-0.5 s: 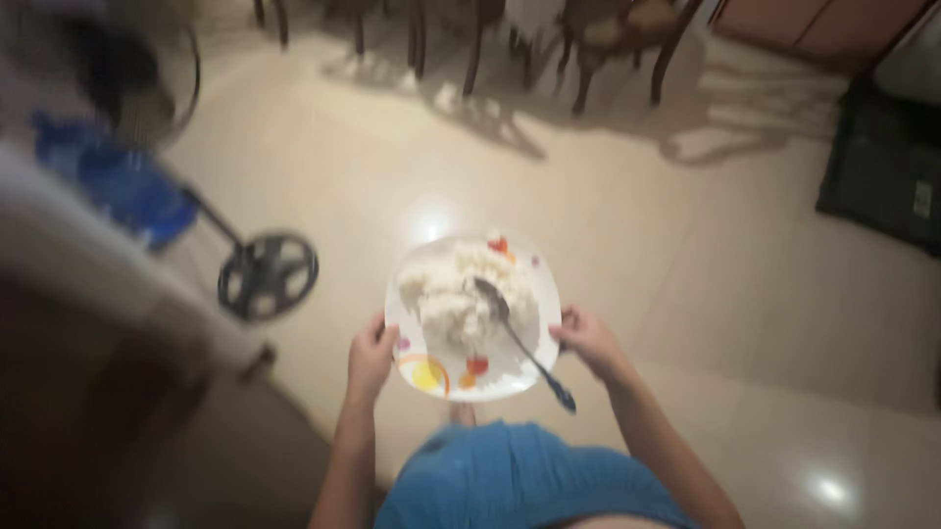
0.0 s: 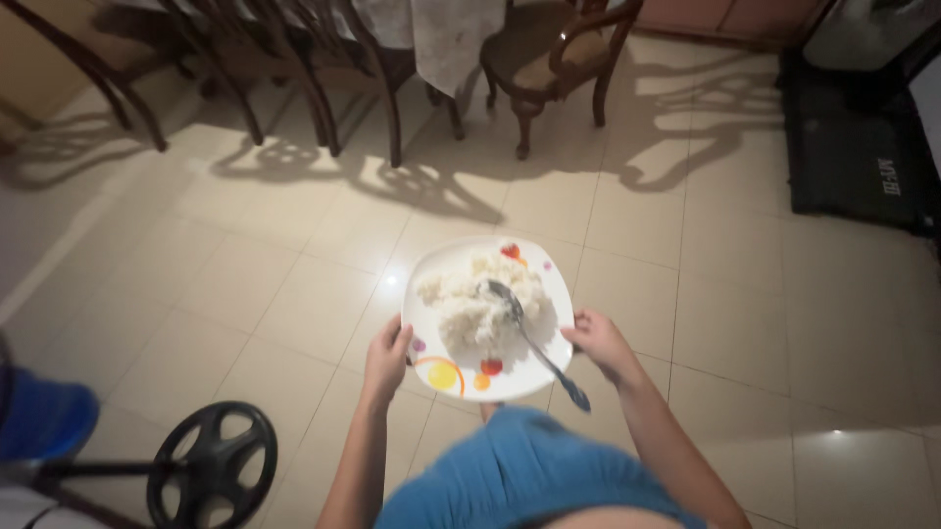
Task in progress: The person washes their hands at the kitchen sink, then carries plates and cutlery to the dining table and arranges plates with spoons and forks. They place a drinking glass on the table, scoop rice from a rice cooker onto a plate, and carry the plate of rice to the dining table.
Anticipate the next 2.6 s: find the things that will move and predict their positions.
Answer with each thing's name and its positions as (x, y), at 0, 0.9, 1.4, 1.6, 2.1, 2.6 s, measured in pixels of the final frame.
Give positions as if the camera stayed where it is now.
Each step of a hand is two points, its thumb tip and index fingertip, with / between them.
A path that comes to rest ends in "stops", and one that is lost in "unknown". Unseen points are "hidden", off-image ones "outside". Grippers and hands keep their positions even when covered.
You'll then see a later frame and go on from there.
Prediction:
white patterned plate of rice with spoon: (487, 317) (424, 45) outside outside outside hidden
left hand: (410, 334)/(414, 319) (376, 54)/(379, 53) outside outside outside (577, 51)/(574, 55)
right hand: (565, 337)/(564, 331) (477, 81)/(479, 80) (470, 1)/(473, 2) outside outside/(489, 3) (556, 144)/(565, 140)

